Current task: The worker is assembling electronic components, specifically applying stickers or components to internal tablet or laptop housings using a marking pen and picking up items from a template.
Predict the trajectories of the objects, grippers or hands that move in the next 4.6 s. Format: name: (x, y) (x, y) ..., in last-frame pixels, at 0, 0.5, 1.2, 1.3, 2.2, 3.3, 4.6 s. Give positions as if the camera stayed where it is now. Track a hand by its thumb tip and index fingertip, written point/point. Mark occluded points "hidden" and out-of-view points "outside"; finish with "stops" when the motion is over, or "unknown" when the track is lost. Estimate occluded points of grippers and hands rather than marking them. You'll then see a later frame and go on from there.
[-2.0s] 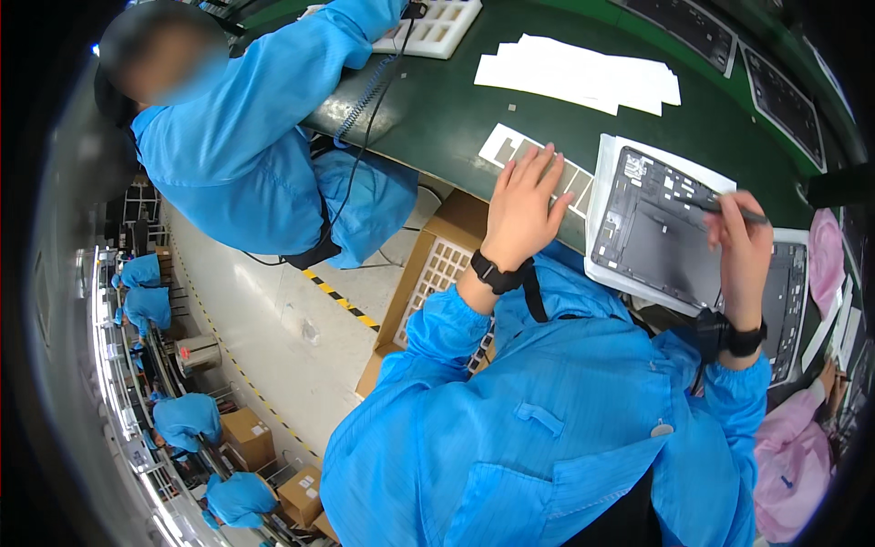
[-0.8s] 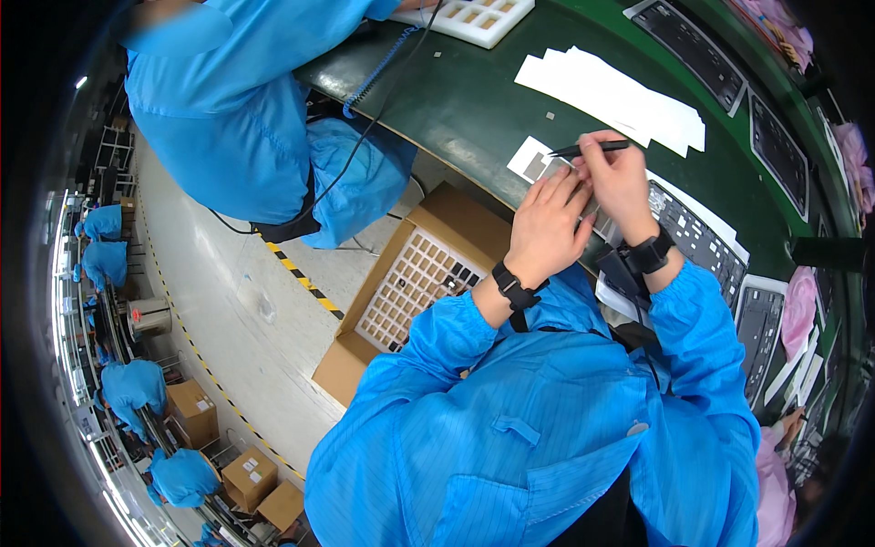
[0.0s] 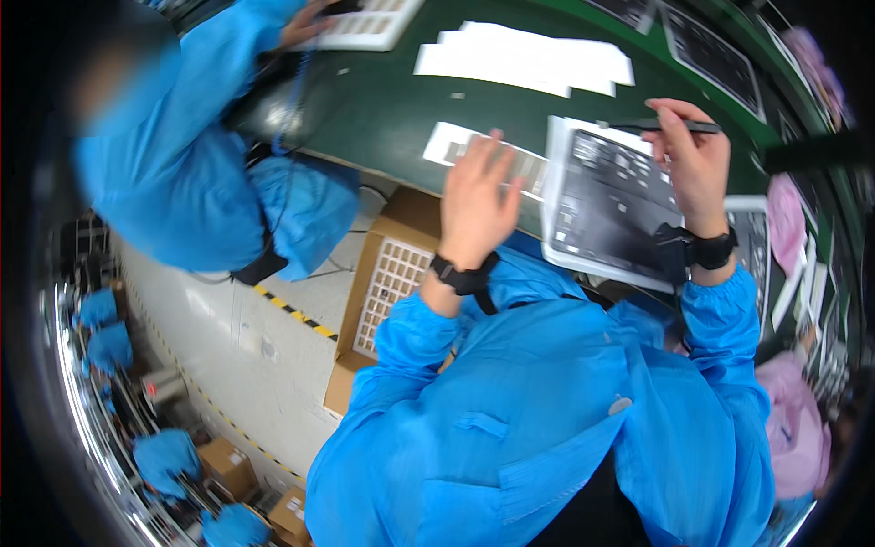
black tweezers: (666, 126) (724, 270) (717, 277) (717, 277) (755, 277) (506, 124) (733, 198)
left hand: (516, 178)/(511, 152) (672, 284)/(684, 261) (669, 291)/(688, 263) (668, 290)/(686, 263) (681, 297)/(694, 266) (519, 192)/(508, 152) (672, 208)/(672, 190)
right hand: (663, 112)/(649, 104) (721, 263)/(714, 257) (714, 271)/(712, 266) (715, 270)/(713, 264) (760, 271)/(752, 270) (498, 115)/(497, 129) (731, 190)/(723, 191)

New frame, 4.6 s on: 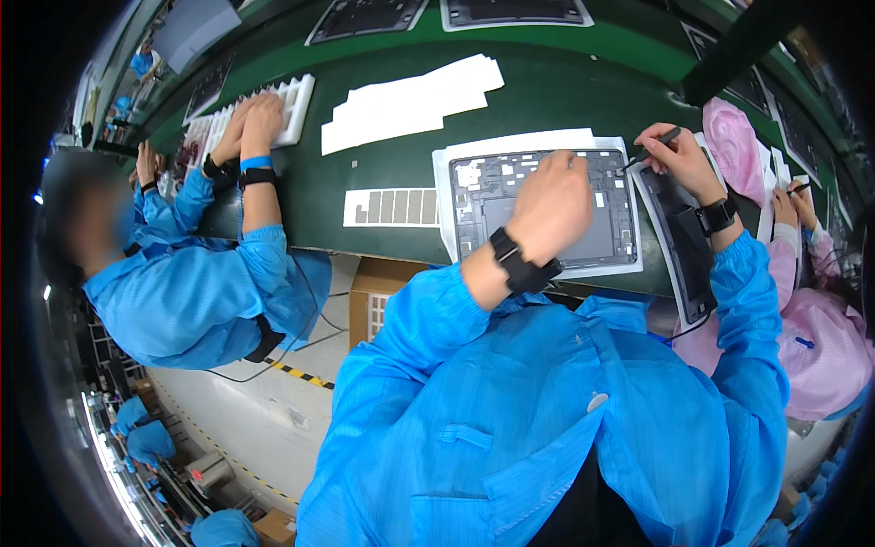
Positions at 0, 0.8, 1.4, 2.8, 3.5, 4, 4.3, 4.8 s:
black tweezers: (652, 148) (645, 157) (646, 158) (691, 150) hidden hidden hidden hidden
dark tablet housing on white liner: (541, 209) (541, 209) (541, 209) (541, 209) (542, 210) (546, 185) outside (547, 3)
left hand: (576, 188)/(574, 169) (583, 188)/(584, 153) (583, 189)/(584, 153) (577, 159)/(560, 124) (460, 207)/(448, 221) (455, 154)/(448, 158) outside outside
right hand: (645, 140)/(640, 145) (639, 153)/(636, 158) (639, 155)/(637, 157) (687, 142)/(676, 140) (639, 215)/(621, 175) (633, 220)/(622, 177) (675, 242)/(666, 221) (710, 299)/(705, 285)

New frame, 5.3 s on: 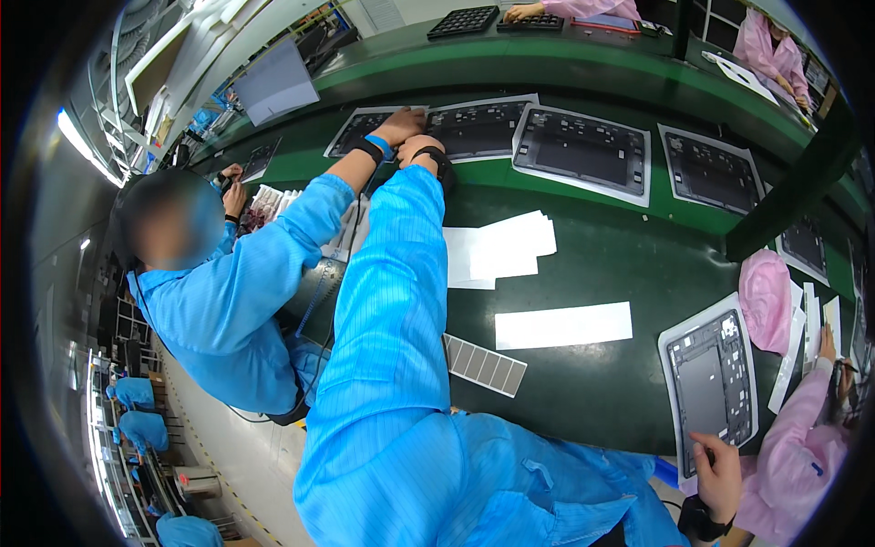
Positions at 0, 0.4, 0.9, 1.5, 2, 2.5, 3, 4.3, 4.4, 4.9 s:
black tweezers: hidden hidden hidden (664, 413) (679, 408) (686, 416) (499, 338) (560, 372) (557, 379) (550, 383)
dark tablet housing on white liner: (476, 130) (421, 108) (346, 104) (578, 402) (569, 383) (567, 365) stops
left hand: (405, 142)/(398, 136) (379, 123)/(374, 124) (243, 90)/(253, 99) (484, 382)/(490, 378) (483, 388)/(480, 373) (476, 386)/(469, 359) (461, 391)/(446, 365) (457, 392)/(453, 378) (467, 391)/(464, 388) (492, 392)/(488, 392)
right hand: (701, 450)/(696, 439) (686, 454)/(681, 444) (669, 429)/(650, 428) (650, 398)/(642, 410) (653, 404)/(657, 406) (673, 402)/(676, 415) (484, 321)/(485, 337) (537, 360)/(539, 357) (541, 372)/(543, 369) (531, 378)/(534, 374)

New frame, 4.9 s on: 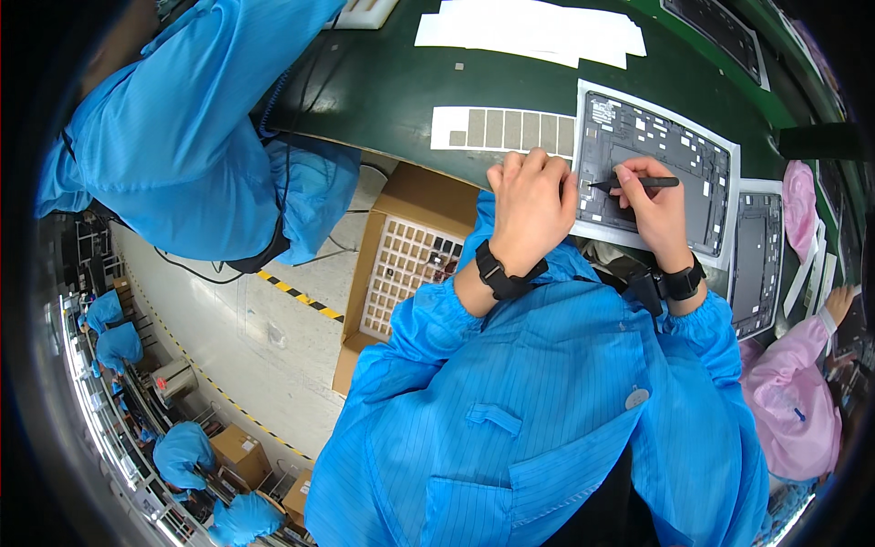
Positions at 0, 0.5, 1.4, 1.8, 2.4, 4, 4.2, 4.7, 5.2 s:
black tweezers: (637, 183) (683, 155) (507, 108) (507, 107) (737, 143) (745, 223) (745, 220) (599, 88) (491, 106)
left hand: (570, 180)/(563, 180) (581, 179)/(573, 170) (532, 171)/(511, 130) (530, 170)/(511, 130) (527, 168)/(513, 135) (701, 267)/(714, 237) (702, 271)/(704, 245) (555, 166)/(545, 131) (540, 167)/(523, 133)
right hand: (619, 171)/(616, 171) (678, 134)/(665, 148) (490, 97)/(499, 115) (491, 99)/(498, 113) (713, 125)/(701, 122) (733, 220)/(731, 220) (735, 218)/(735, 216) (589, 79)/(580, 87) (477, 103)/(482, 110)

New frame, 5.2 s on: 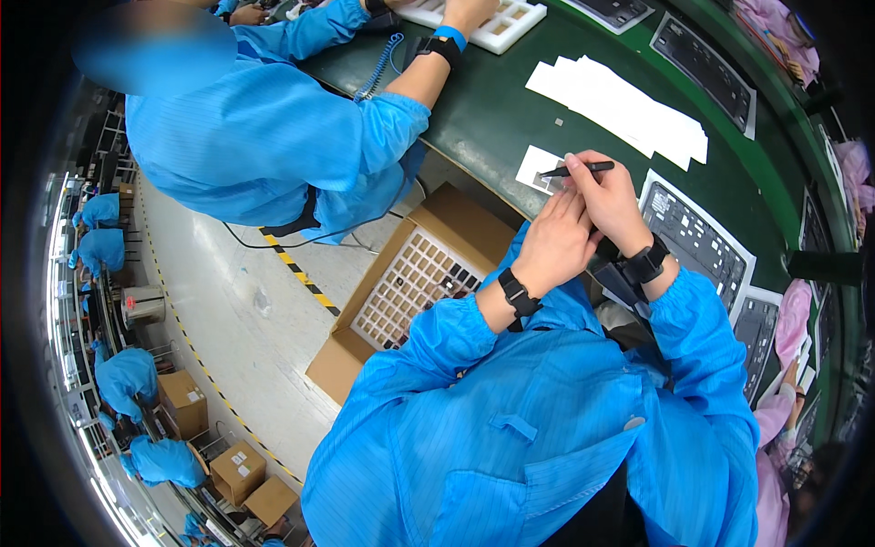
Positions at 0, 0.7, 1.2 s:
black tweezers: (578, 168) (652, 162) (757, 285)
left hand: (598, 233)/(594, 200) (601, 232)/(601, 196) (708, 315)/(712, 294)
right hand: (570, 161)/(568, 168) (647, 149)/(634, 143) (758, 276)/(751, 270)

